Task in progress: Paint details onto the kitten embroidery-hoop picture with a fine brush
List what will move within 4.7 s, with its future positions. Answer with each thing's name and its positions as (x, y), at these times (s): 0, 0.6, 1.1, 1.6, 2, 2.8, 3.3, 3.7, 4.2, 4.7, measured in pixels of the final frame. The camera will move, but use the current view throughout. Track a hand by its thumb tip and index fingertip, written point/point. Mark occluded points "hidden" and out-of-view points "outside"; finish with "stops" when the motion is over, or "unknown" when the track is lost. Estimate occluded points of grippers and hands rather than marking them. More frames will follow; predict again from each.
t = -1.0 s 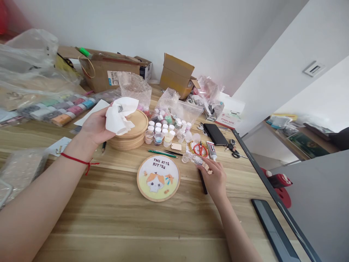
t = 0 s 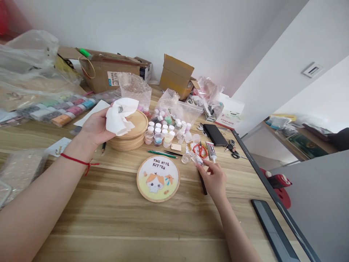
white paper tissue: (121, 116) (122, 117) (121, 118) (121, 119) (121, 119) (121, 119) (121, 119) (121, 119) (121, 119) (130, 126)
small clear plastic bottle: (197, 160) (198, 158) (200, 158) (199, 159) (197, 163) (196, 166) (196, 167) (197, 167) (198, 162) (194, 161)
left hand: (115, 107)/(127, 104) (117, 109)/(129, 106) (120, 110)/(131, 107) (121, 109)/(130, 107) (121, 110)/(129, 108) (121, 107)/(132, 109) (121, 108)/(132, 108) (120, 108)/(133, 109) (121, 108)/(132, 108) (130, 114)/(135, 112)
right hand: (197, 164)/(201, 160) (199, 162)/(202, 160) (201, 162)/(200, 160) (201, 163)/(199, 161) (198, 168)/(200, 166) (197, 170)/(200, 167) (198, 171)/(200, 168) (200, 171)/(202, 168) (200, 166)/(198, 165) (196, 166)/(187, 165)

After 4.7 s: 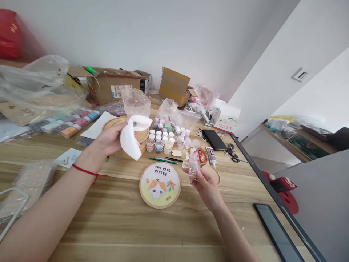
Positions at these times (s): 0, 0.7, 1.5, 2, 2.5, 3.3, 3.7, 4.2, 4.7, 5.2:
white paper tissue: (133, 135) (147, 159) (153, 165) (157, 160) (154, 160) (156, 164) (158, 166) (148, 151) (133, 134) (133, 138)
small clear plastic bottle: (194, 166) (161, 152) (168, 155) (171, 154) (169, 152) (170, 154) (172, 157) (180, 151) (219, 131) (199, 137)
left hand: (133, 125)/(137, 122) (155, 133)/(159, 137) (160, 139)/(159, 144) (160, 142)/(166, 140) (159, 140)/(163, 139) (161, 140)/(165, 143) (163, 139)/(164, 147) (149, 126)/(148, 136) (126, 118)/(127, 121) (128, 123)/(130, 124)
right hand: (196, 171)/(188, 171) (165, 158)/(160, 158) (165, 159)/(165, 157) (180, 149)/(170, 164) (177, 151)/(170, 163) (171, 156)/(169, 165) (177, 153)/(173, 176) (184, 151)/(178, 159) (222, 138)/(210, 136) (199, 138)/(194, 139)

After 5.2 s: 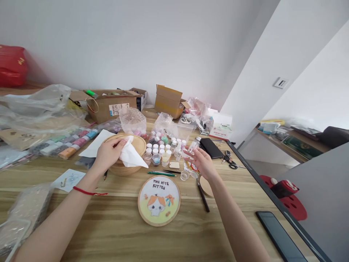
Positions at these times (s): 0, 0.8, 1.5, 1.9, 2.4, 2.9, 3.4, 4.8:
white paper tissue: (131, 154) (133, 157) (134, 157) (134, 158) (134, 158) (134, 158) (141, 156) (163, 184)
small clear plastic bottle: (193, 148) (175, 153) (175, 153) (175, 153) (177, 150) stops
small clear plastic bottle: (178, 151) hidden hidden hidden (182, 152) (181, 154) (184, 155) (175, 169)
left hand: (126, 140)/(128, 141) (128, 142)/(130, 143) (128, 143)/(130, 144) (129, 142)/(131, 144) (129, 143)/(131, 145) (129, 143)/(131, 146) (138, 137)/(140, 140) (174, 165)/(162, 166)
right hand: (194, 149)/(189, 149) (173, 160)/(175, 162) (174, 159)/(175, 159) (175, 160)/(176, 162) (181, 159)/(185, 155) (180, 158)/(181, 158) (182, 152)/(186, 155) (173, 174)/(172, 178)

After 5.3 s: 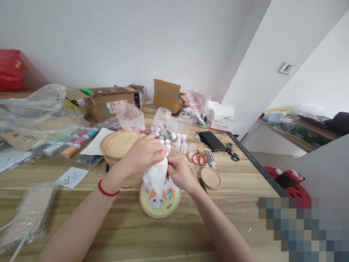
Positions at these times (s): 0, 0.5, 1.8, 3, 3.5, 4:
white paper tissue: (157, 175) (158, 174) (151, 171) (153, 172) (150, 175) (150, 175)
left hand: (167, 151)/(155, 158) (164, 149)/(154, 158) (159, 143)/(152, 151) (159, 141)/(153, 150) (156, 138)/(148, 150) (154, 138)/(145, 150)
right hand: (166, 168)/(163, 171) (168, 166)/(161, 170) (166, 157)/(161, 157) (165, 158)/(162, 158) (167, 152)/(156, 163) (164, 158)/(158, 163)

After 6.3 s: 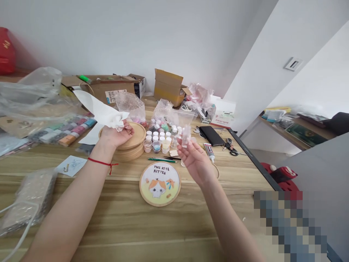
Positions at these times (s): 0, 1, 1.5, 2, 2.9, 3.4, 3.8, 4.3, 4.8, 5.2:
small clear plastic bottle: (186, 137) (198, 161) (196, 162) stops
right hand: (186, 143)/(185, 141) (200, 164)/(200, 160) (198, 165)/(198, 161) stops

